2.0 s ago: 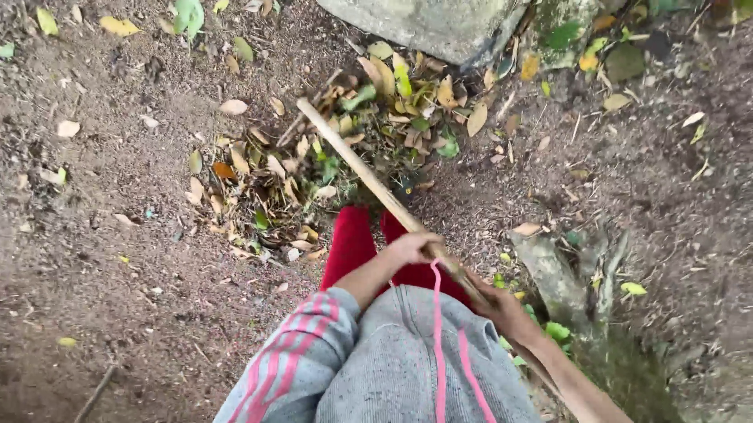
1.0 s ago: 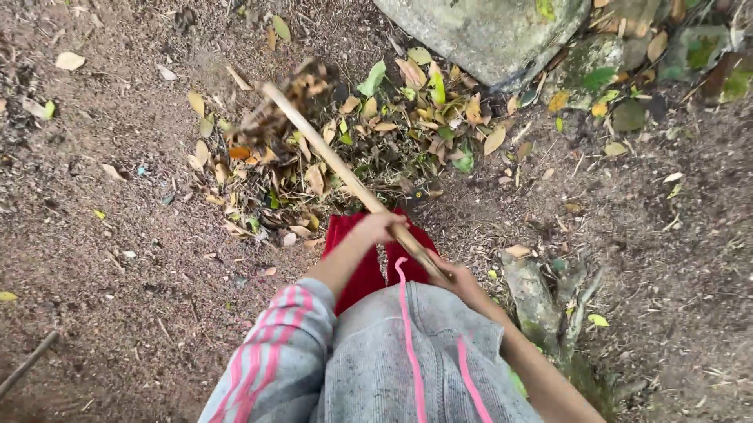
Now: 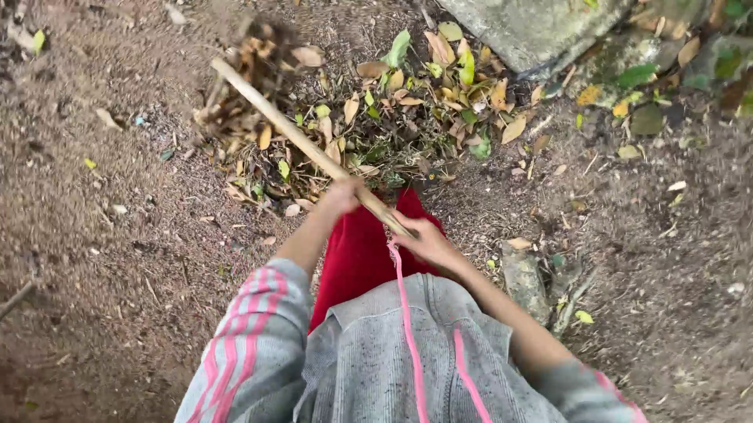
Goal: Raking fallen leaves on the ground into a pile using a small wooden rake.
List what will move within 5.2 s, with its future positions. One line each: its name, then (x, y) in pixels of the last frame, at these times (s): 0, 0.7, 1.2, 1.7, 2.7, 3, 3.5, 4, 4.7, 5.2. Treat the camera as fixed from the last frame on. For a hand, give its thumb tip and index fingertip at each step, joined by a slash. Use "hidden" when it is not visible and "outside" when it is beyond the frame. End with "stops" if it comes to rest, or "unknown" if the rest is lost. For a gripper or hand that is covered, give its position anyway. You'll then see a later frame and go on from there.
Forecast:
wooden rake with long bamboo handle: (308, 147) (288, 157) (309, 187) (326, 193) (356, 226) (285, 227) (321, 224) (396, 234) (444, 244) (447, 247)
pile of fallen leaves: (353, 127) (349, 129) (350, 134) (357, 129) (366, 151) (359, 149) (358, 157) (383, 152) (396, 166) (396, 166)
left hand: (365, 201)/(366, 191) (361, 191)/(358, 184) (381, 214)/(372, 204) (403, 224)/(405, 202) (436, 220)/(436, 225) (347, 212)/(357, 220) (385, 210)/(390, 214) (418, 208)/(428, 210) (431, 223)/(425, 225) (438, 226)/(438, 230)
right hand: (395, 240)/(390, 213) (391, 246)/(383, 219) (414, 262)/(402, 234) (445, 269)/(433, 246) (477, 288)/(454, 262) (402, 269)/(377, 244) (440, 261)/(416, 236) (482, 269)/(472, 251) (489, 267)/(467, 253) (487, 261)/(464, 248)

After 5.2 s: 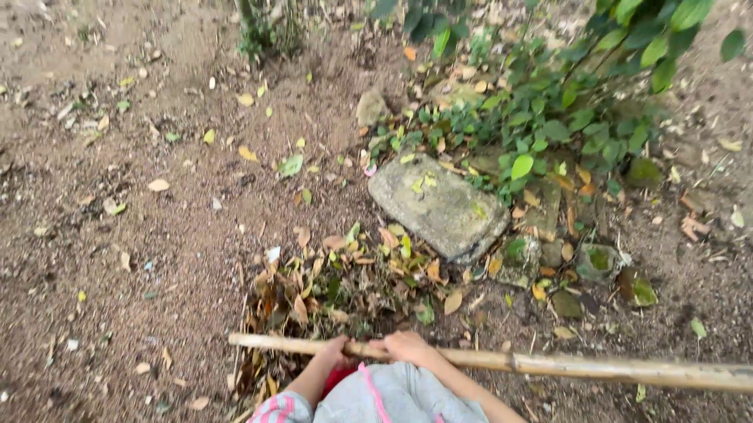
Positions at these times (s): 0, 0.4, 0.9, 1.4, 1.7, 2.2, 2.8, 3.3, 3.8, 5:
wooden rake with long bamboo handle: (356, 349) (337, 346) (323, 351) (331, 358) (335, 373) (330, 382) (300, 325) (332, 351) (314, 292) (304, 296)
pile of fallen leaves: (335, 294) (335, 294) (335, 294) (335, 294) (335, 294) (335, 294) (330, 293) (334, 301) (351, 282) (356, 289)
left hand: (351, 330)/(352, 335) (339, 324)/(344, 330) (327, 331)/(335, 341) (340, 333)/(350, 338) (373, 366)/(377, 372) (387, 369)/(395, 381) (341, 337)/(341, 343) (406, 393)/(405, 401) (344, 312)/(339, 313) (335, 312)/(327, 317)
right hand: (390, 359)/(371, 349) (355, 347)/(360, 350) (346, 354)/(326, 345) (362, 362)/(365, 362) (404, 390)/(388, 380) (391, 401)/(381, 388) (346, 384)/(341, 353) outside/(396, 410) (361, 370)/(358, 332) (339, 355)/(338, 334)

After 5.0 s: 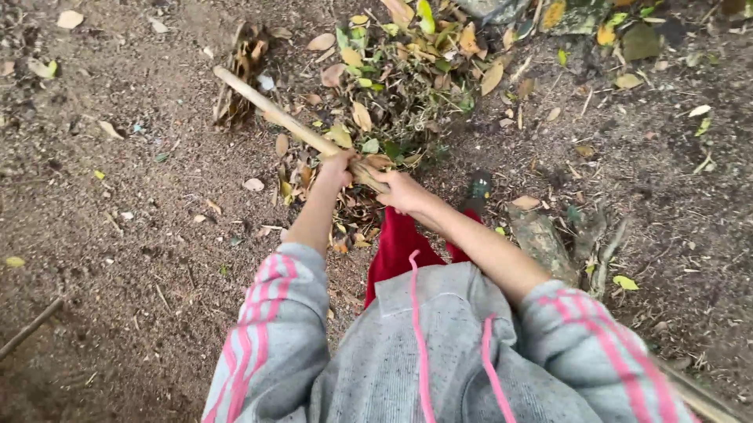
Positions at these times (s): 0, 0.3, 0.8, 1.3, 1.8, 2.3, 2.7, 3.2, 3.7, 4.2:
wooden rake with long bamboo handle: (315, 140) (348, 165) (368, 167) (402, 142) (462, 180) (484, 189) (500, 186) (513, 171) (496, 150) (469, 118)
pile of fallen leaves: (371, 106) (368, 113) (385, 109) (405, 106) (423, 115) (424, 113) (424, 113) (424, 113) (424, 113) (411, 109)
left hand: (356, 146)/(348, 151) (402, 177)/(403, 183) (426, 216)/(430, 193) (442, 163)/(431, 166) (480, 199)/(478, 203) (500, 190)/(501, 196) (514, 170)/(513, 170) (514, 156)/(518, 158) (509, 135)/(504, 139) (511, 122)/(515, 128)
right hand: (376, 197)/(368, 174) (443, 241)/(439, 216) (482, 272)/(475, 263) (470, 236)/(467, 210) (545, 271)/(531, 246) (539, 255)/(524, 233) (526, 222)/(526, 221) (560, 211)/(560, 216) (575, 184)/(565, 189) (573, 199)/(559, 185)

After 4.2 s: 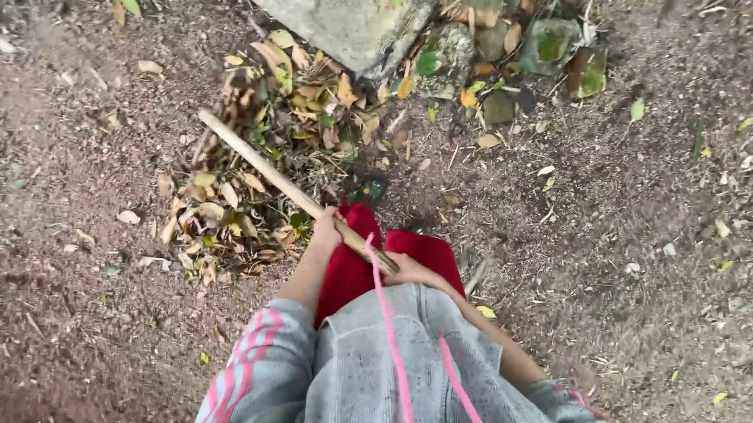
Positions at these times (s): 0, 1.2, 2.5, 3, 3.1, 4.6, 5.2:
wooden rake with long bamboo handle: (296, 196) (367, 192) (346, 179) (367, 207) (368, 209) (294, 207) (335, 250)
pile of fallen leaves: (268, 165) (303, 179) (297, 184) (290, 201) (291, 198) (289, 207) (306, 218)
left hand: (342, 199)/(344, 205) (410, 214)/(413, 218) (365, 175)/(358, 180) (436, 227)/(433, 228) (437, 227)/(434, 227) (324, 194)/(314, 197) (396, 231)/(387, 242)
right hand: (381, 280)/(378, 261) (447, 271)/(442, 247) (408, 246)/(399, 212) (483, 306)/(467, 269) (483, 308)/(466, 270) (361, 253)/(344, 218) (463, 275)/(435, 249)

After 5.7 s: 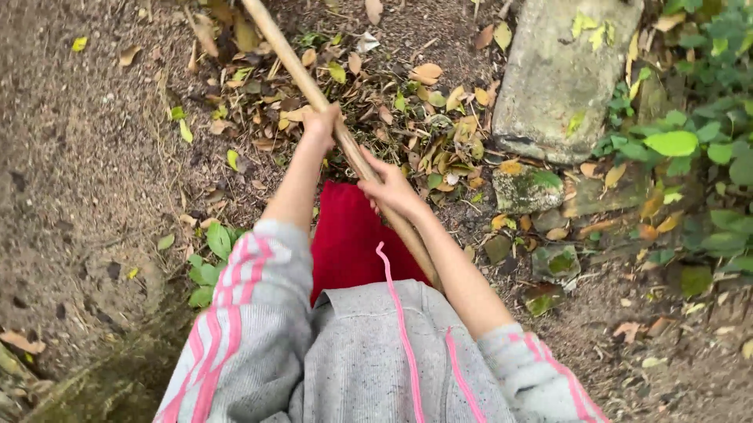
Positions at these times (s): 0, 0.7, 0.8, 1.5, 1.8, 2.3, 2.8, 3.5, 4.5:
wooden rake with long bamboo handle: (327, 114) (341, 185) (339, 186) (343, 203) (310, 182) (279, 190) (283, 207) (294, 222) (325, 189)
pile of fallen leaves: (347, 112) (346, 137) (346, 145) (345, 172) (320, 159) (309, 139) (302, 147) (312, 164) (303, 156)
left hand: (346, 106)/(328, 110) (414, 246)/(398, 234) (408, 245)/(383, 232) (398, 225)/(396, 227) (362, 199)/(360, 200) (326, 182)/(331, 193) (350, 214)/(346, 217) (340, 222)/(342, 223) (388, 204)/(392, 210)
right hand: (358, 185)/(360, 144) (418, 304)/(419, 270) (409, 310)/(411, 276) (404, 323)/(402, 276) (381, 287)/(368, 243) (349, 264)/(330, 224) (407, 296)/(383, 257) (388, 288)/(370, 260) (431, 284)/(414, 246)

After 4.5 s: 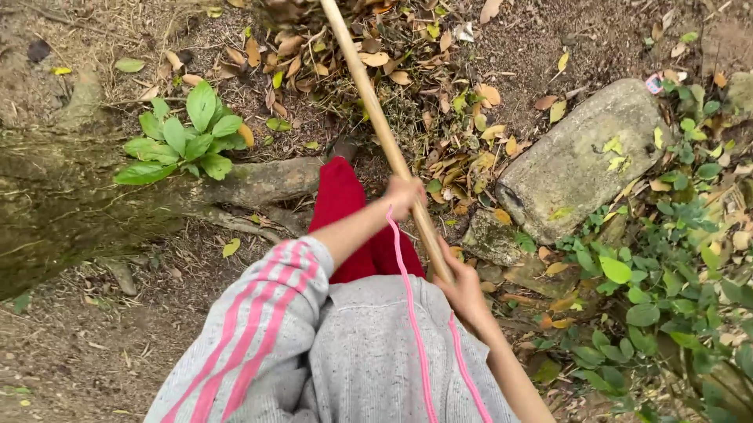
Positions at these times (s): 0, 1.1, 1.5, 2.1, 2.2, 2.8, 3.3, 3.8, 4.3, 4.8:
wooden rake with long bamboo handle: (385, 136) (436, 141) (433, 177) (440, 193) (437, 190) (427, 193) (428, 247) (444, 251) (454, 258) (479, 253)
pile of fallen leaves: (388, 94) (440, 114) (448, 146) (446, 167) (444, 163) (440, 161) (433, 192) (452, 218) (437, 201) (450, 214)
left hand: (423, 186)/(425, 194) (433, 191)/(422, 192) (425, 239)/(414, 235) (444, 227)/(425, 219) (442, 230)/(421, 219) (425, 226)/(403, 209) (415, 274)/(397, 257) (426, 276)/(413, 255) (429, 306)/(414, 276) (446, 299)/(440, 287)
right hand: (435, 278)/(438, 237) (414, 281)/(435, 250) (399, 322)/(418, 294) (408, 312)/(431, 280) (407, 314)/(430, 282) (393, 325)/(415, 293) (403, 385)/(421, 353) (409, 383)/(428, 357) (392, 380)/(416, 359) (402, 358)/(420, 339)

